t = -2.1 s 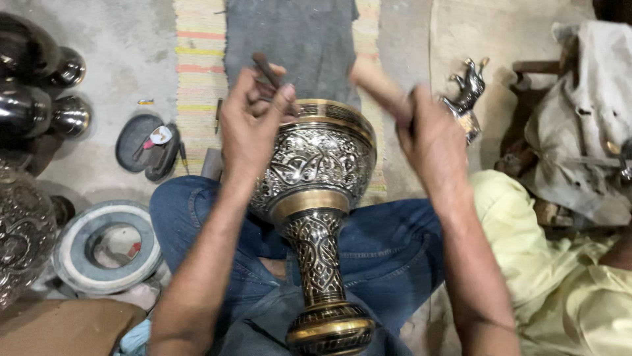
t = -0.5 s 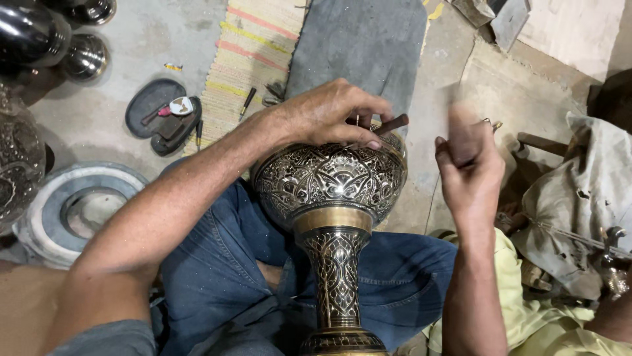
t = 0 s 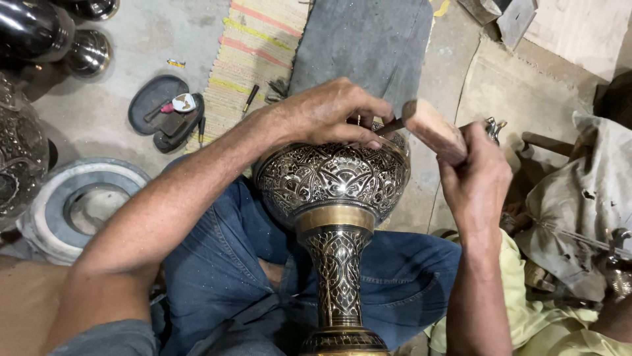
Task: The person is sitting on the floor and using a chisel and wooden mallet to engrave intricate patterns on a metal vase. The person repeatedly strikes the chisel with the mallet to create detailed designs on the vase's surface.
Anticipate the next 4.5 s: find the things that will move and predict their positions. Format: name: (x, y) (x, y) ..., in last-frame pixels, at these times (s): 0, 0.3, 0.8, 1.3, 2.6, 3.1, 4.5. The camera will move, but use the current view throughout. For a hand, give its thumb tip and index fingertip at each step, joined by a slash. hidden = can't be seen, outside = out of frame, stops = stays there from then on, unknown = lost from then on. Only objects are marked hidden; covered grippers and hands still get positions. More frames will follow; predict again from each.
wooden stick mallet: (438, 133) (475, 124) (431, 120) (454, 100) (418, 93) (400, 82) (452, 104)
small dark metal chisel: (385, 130) (388, 128) (379, 120) (380, 117) (364, 111) (353, 104) (361, 124)
left hand: (378, 148)/(391, 133) (380, 147)/(391, 124) (374, 144)/(381, 117) (367, 141)/(373, 121) (361, 135)/(364, 106) (355, 126)/(349, 99) (351, 147)/(356, 123)
right hand: (442, 152)/(462, 137) (440, 146)/(461, 139) (434, 141)/(456, 129) (432, 129)/(455, 106) (420, 113)/(436, 88) (413, 102)/(422, 78) (421, 133)/(443, 124)

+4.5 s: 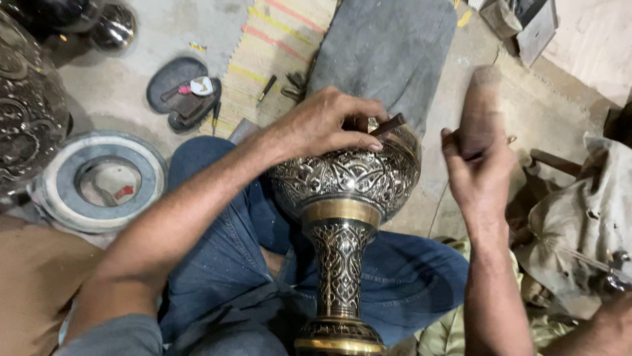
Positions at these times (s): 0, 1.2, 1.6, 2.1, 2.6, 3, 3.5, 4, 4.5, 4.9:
wooden stick mallet: (480, 117) (467, 134) (460, 125) (430, 112) (426, 95) (425, 89) (412, 104) (422, 76) (409, 94) (413, 69)
small dark metal chisel: (385, 128) (383, 138) (378, 132) (369, 124) (367, 118) (363, 120) (354, 125) (352, 123) (334, 124) (330, 122)
left hand: (372, 150)/(379, 125) (371, 155)/(387, 130) (362, 154)/(376, 129) (364, 145)/(372, 117) (362, 145)/(368, 118) (358, 144)/(359, 124) (353, 144)/(358, 121) (351, 144)/(350, 129) (341, 146)/(333, 116) (337, 141)/(332, 121)
right hand: (444, 142)/(468, 135) (441, 144)/(465, 140) (439, 144)/(463, 131) (436, 128)/(457, 108) (432, 122)/(450, 99) (430, 121)/(451, 104) (429, 117)/(439, 101) (420, 115)/(433, 95) (420, 116)/(428, 93) (419, 98)/(427, 79)

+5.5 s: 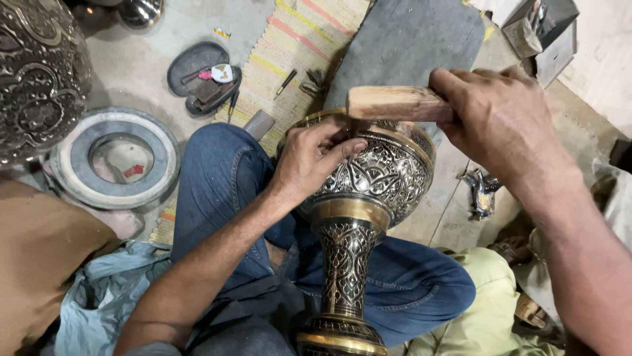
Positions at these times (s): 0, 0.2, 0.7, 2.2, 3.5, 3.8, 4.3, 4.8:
wooden stick mallet: (420, 105) (420, 102) (427, 89) (437, 99) (427, 114) (451, 115) (419, 124) (448, 127)
small dark metal chisel: (351, 130) (349, 130) (337, 139) (344, 142) (348, 146) (348, 152) (349, 150) (345, 159)
engraved metal vase with gold bands: (350, 206) (350, 206) (351, 207) (366, 209) stops
left hand: (361, 144)/(360, 126) (360, 145)/(354, 125) (349, 150)/(340, 134) (349, 155)/(347, 143) (354, 162)/(348, 155) (352, 162)/(349, 155) (353, 167)/(352, 150) (352, 169)/(349, 156)
right hand: (444, 108)/(445, 92) (445, 105)/(445, 87) (412, 82)/(413, 72) (421, 101)/(427, 83) (422, 117)/(430, 97) (429, 115)/(432, 97) (426, 132)/(436, 108) (429, 129)/(431, 109)

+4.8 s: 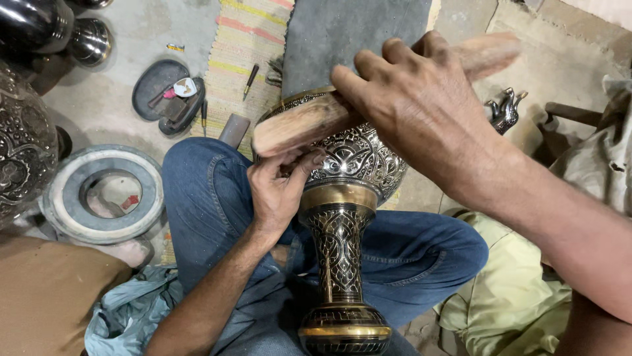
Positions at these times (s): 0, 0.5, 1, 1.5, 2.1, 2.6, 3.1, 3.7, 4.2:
wooden stick mallet: (385, 95) (350, 107) (394, 103) (351, 121) (343, 129) (389, 121) (371, 135) (424, 146) (446, 171)
small dark metal chisel: (306, 151) (308, 148) hidden hidden hidden hidden hidden (366, 146) (372, 162)
engraved metal vase with gold bands: (337, 194) (337, 195) (336, 194) (337, 195) (339, 193) (337, 193) (337, 191) (352, 189) (353, 190)
left hand: (316, 159)/(310, 147) (317, 161)/(310, 150) (318, 164)/(307, 147) (317, 167)/(308, 159) (319, 174)/(305, 161) (312, 174)/(297, 157) (305, 159)/(299, 149) (357, 165)/(365, 144) (358, 174)/(373, 159)
right hand: (369, 102)/(360, 82) (361, 102)/(354, 85) (372, 108)/(364, 91) (364, 118)/(349, 93) (371, 125)/(344, 102) (367, 131)/(340, 105) (388, 139)/(374, 108) (425, 167)/(445, 145) (434, 168)/(461, 157)

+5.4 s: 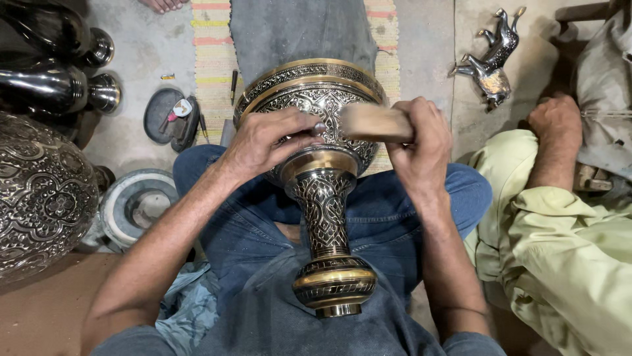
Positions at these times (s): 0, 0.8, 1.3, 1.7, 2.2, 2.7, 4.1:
wooden stick mallet: (387, 125) (383, 122) (395, 138) (401, 139) (385, 147) (402, 155) (354, 80)
small dark metal chisel: (316, 129) (316, 125) (331, 133) (331, 138) (328, 144) (334, 150) (275, 134)
engraved metal vase with gold bands: (318, 165) (318, 162) (316, 159) (316, 161) (311, 160) (309, 158) (303, 168)
left hand: (313, 146)/(317, 123) (317, 141)/(323, 123) (319, 146)/(331, 126) (317, 149)/(331, 132) (316, 155)/(334, 138) (313, 158)/(337, 149) (284, 140)/(272, 126)
right hand: (388, 126)/(397, 110) (401, 132)/(399, 111) (397, 130)/(401, 116) (397, 118)/(409, 119) (389, 137)/(395, 124) (395, 121)/(408, 120) (352, 85)/(338, 59)

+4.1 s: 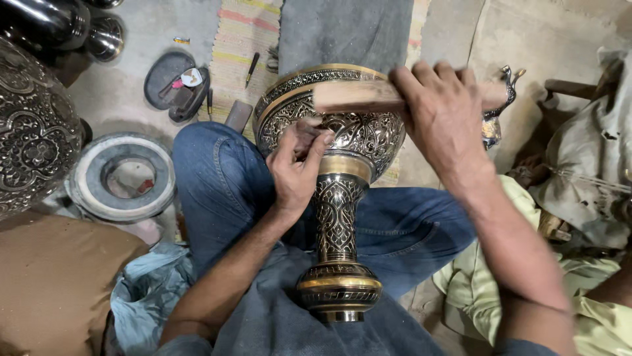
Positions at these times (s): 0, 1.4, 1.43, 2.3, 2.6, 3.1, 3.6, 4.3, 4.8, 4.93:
wooden stick mallet: (407, 97) (390, 106) (390, 104) (420, 101) (383, 131) (421, 93) (435, 114) (475, 102) (447, 109) (476, 106)
small dark metal chisel: (316, 129) hidden hidden hidden hidden (336, 96) (398, 85) (412, 101) stops
engraved metal vase with gold bands: (336, 168) (336, 167) (336, 164) (335, 162) (335, 163) (348, 166) stops
left hand: (323, 137)/(315, 120) (329, 149)/(325, 145) (328, 149)/(323, 143) (329, 159)/(301, 151) (327, 161)/(319, 148) (349, 111)/(344, 90) (394, 111)/(397, 87) (407, 117)/(420, 93) (402, 121)/(413, 97) (403, 122)/(416, 99)
right hand: (402, 101)/(399, 73) (390, 103)/(383, 81) (393, 100)/(386, 79) (389, 109)/(385, 96) (374, 117)/(371, 106) (417, 130)/(435, 105) (432, 138)/(452, 112) (446, 128)/(465, 111) (449, 131)/(470, 116) (447, 131)/(468, 116)

